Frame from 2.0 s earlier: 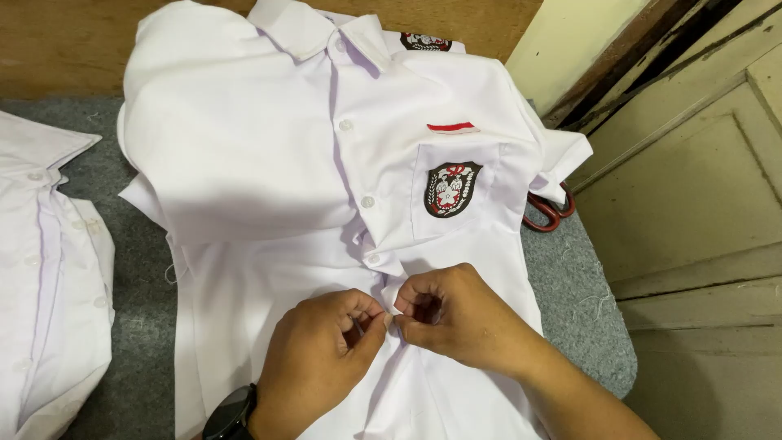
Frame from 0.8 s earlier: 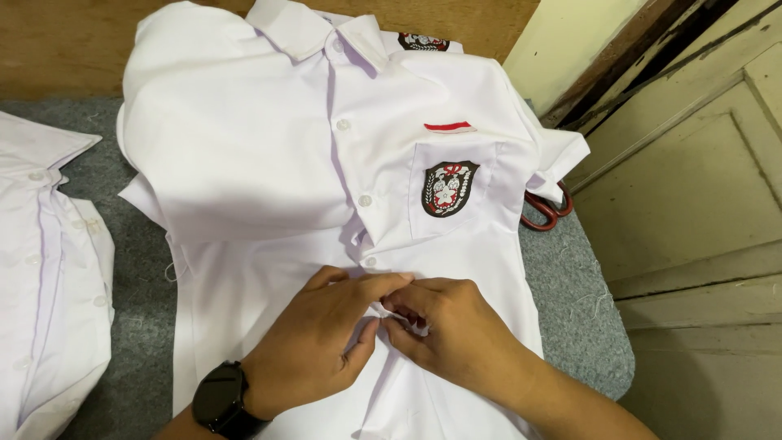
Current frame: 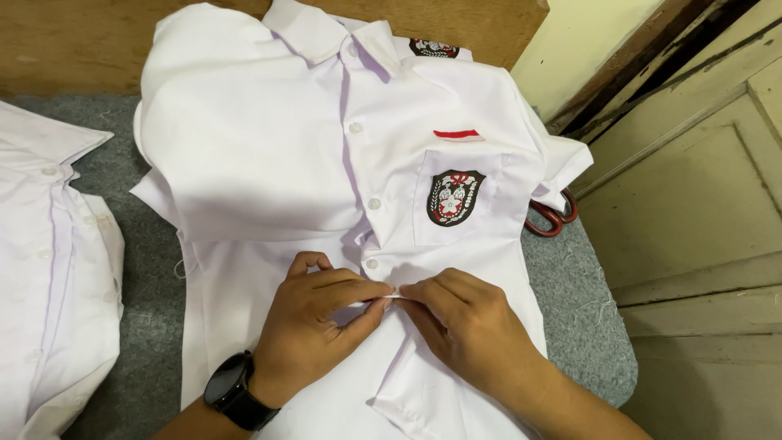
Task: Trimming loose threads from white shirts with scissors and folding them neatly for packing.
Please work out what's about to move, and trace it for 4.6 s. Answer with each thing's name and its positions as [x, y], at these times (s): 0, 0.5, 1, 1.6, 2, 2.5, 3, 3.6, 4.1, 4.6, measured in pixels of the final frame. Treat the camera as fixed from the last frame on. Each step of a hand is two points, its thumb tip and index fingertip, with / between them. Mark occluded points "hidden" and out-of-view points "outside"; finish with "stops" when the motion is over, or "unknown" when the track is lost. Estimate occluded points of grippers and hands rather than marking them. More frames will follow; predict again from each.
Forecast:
white shirt with pocket badge: [363, 249] [363, 248] [362, 248] [365, 247] [365, 249] [363, 250] [368, 232] [364, 242] [381, 223] [382, 236]
left hand: [385, 297]/[387, 292] [385, 297]/[389, 295] [385, 295]/[383, 295] [380, 292]/[388, 302] [391, 297]/[392, 320] [237, 200]/[180, 260] [231, 200]/[178, 250] [252, 287]/[245, 280] [241, 239]/[208, 250] [293, 426]/[316, 399]
right hand: [402, 303]/[404, 293] [409, 302]/[406, 287] [403, 306]/[405, 294] [398, 308]/[406, 303] [406, 303]/[413, 317] [516, 184]/[540, 216] [545, 166]/[546, 194] [489, 216]/[486, 212] [499, 194]/[534, 132] outside/[435, 378]

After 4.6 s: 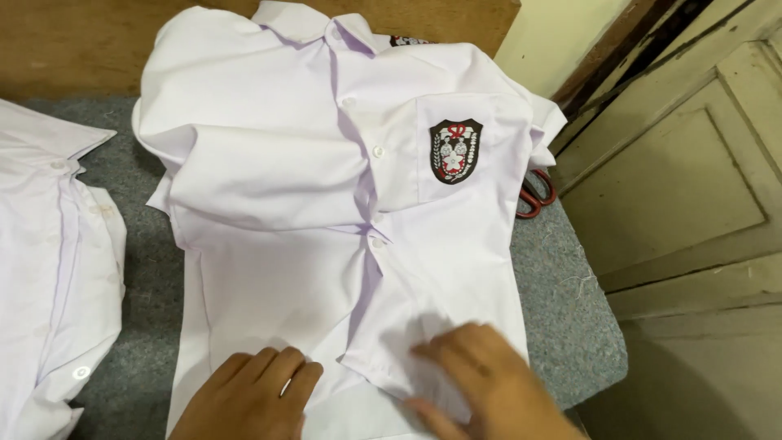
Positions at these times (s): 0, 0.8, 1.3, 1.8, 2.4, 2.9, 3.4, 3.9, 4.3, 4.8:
white shirt with pocket badge: [362, 214] [362, 234] [361, 222] [353, 212] stops
left hand: [285, 400]/[307, 374] outside/[298, 432] [372, 202]/[353, 214] [442, 345]/[430, 304] [438, 400]/[443, 317] [432, 438]/[446, 343] outside/[425, 345] [404, 438]/[407, 344] outside/[402, 350] outside/[401, 351]
right hand: [402, 403]/[415, 344] outside/[405, 411] outside/[392, 409] [530, 305]/[535, 316] [543, 361]/[536, 350] [508, 412]/[522, 423] [667, 341]/[679, 354] [395, 427]/[396, 392] [415, 418]/[410, 413] [628, 430]/[647, 403]

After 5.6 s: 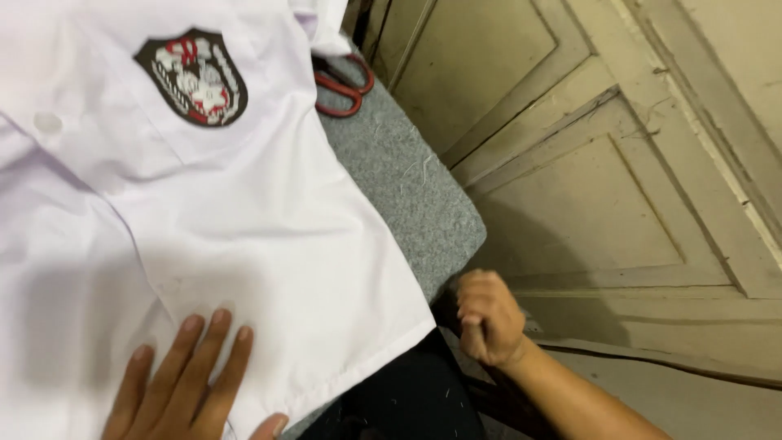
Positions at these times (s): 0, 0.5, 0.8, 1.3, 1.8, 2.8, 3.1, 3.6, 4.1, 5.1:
white shirt with pocket badge: [110, 189] [110, 189] [110, 189] [110, 189] [110, 189] [110, 189] [110, 189] [144, 195] [120, 201] [120, 201]
left hand: [284, 406]/[245, 329] outside/[167, 394] outside/[189, 381] outside/[163, 386] outside/[82, 426] outside/[64, 408] outside outside [218, 367]/[217, 316] [85, 389]/[145, 346]
right hand: [470, 322]/[460, 316] [511, 281]/[544, 267] outside outside outside [460, 252]/[476, 257] [449, 236]/[446, 228] [377, 204]/[415, 216] [238, 349]/[237, 310] outside

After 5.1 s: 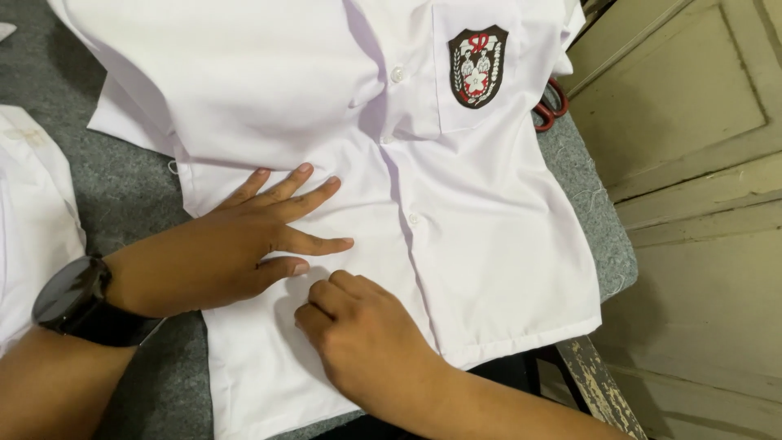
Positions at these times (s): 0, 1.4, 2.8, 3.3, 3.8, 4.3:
red-handled scissors: [549, 106] [549, 106] [549, 106] [549, 106] [541, 115] [641, 240]
left hand: [303, 268]/[350, 254] [321, 328]/[372, 275] [443, 352]/[451, 348] [421, 336]/[418, 351] [452, 338]/[440, 344] [436, 352]/[428, 360]
right hand: [323, 319]/[319, 327] [347, 388]/[339, 379] [479, 390]/[481, 337] [577, 227]/[562, 212] [541, 135]/[543, 116] [639, 270]/[654, 244]

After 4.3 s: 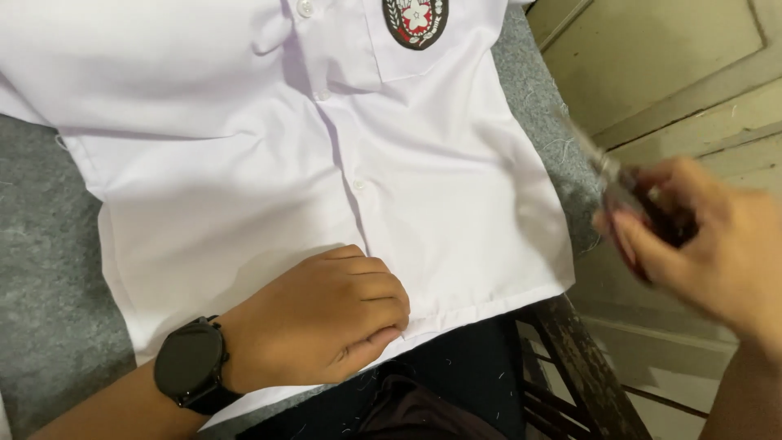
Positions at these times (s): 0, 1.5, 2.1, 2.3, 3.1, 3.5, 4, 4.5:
red-handled scissors: [621, 189] [483, 329] [467, 333] [465, 331] [475, 335] [604, 214] outside [656, 214]
left hand: [393, 329]/[385, 338] [403, 314]/[389, 322] [405, 304]/[405, 315] [406, 301]/[404, 313] [404, 292]/[396, 302] [416, 296]/[403, 313] [708, 424]/[675, 393] outside
right hand: [620, 223]/[637, 194] [501, 358]/[492, 315] [480, 363]/[479, 317] [476, 361]/[483, 321] [488, 365]/[488, 312] [597, 247]/[615, 229] outside [634, 240]/[644, 241]

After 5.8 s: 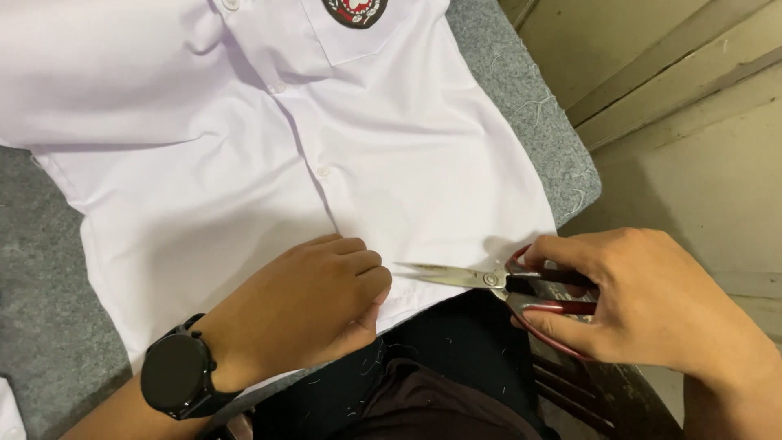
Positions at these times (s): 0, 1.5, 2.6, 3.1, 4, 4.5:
red-handled scissors: [503, 282] [443, 301] [531, 248] [623, 131] [537, 132] [539, 132]
left hand: [383, 306]/[354, 313] [376, 309]/[364, 317] [365, 237]/[362, 245] [585, 181]/[562, 182] [423, 315]/[432, 228] [403, 291]/[410, 295]
right hand: [526, 317]/[525, 276] [466, 327]/[454, 277] [548, 276]/[542, 239] [609, 152]/[632, 164] [548, 161]/[553, 135] [518, 194]/[541, 179]

